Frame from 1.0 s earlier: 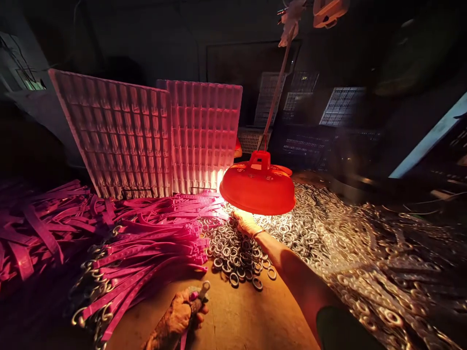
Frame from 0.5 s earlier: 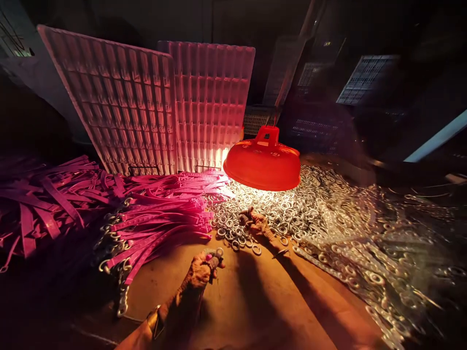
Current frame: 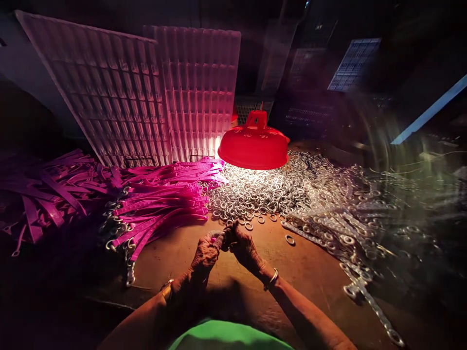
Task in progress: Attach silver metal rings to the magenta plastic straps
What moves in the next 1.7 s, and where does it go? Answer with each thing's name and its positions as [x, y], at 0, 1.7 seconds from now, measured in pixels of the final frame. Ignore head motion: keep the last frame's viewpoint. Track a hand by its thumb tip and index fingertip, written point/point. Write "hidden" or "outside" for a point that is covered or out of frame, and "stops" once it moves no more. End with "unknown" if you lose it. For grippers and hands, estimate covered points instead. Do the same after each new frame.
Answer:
left hand: [229, 236]/[227, 239] [218, 247]/[217, 242]

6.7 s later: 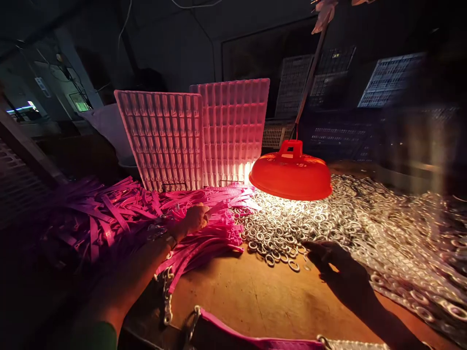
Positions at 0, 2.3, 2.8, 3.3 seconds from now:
magenta plastic strap: [207, 210] hidden hidden [225, 278]
silver metal ring: hidden hidden [279, 224] [267, 262]

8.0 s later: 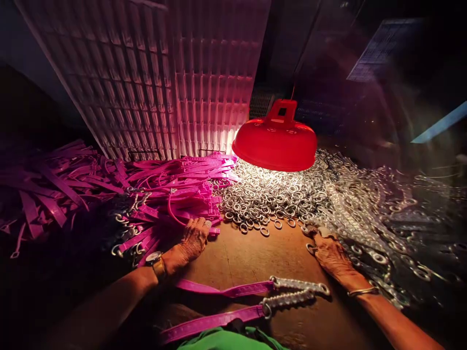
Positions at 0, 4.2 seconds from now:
magenta plastic strap: [174, 214] [221, 240]
left hand: [203, 232]/[210, 226] [233, 239]/[231, 247]
right hand: [313, 241]/[308, 234] [238, 244]/[237, 247]

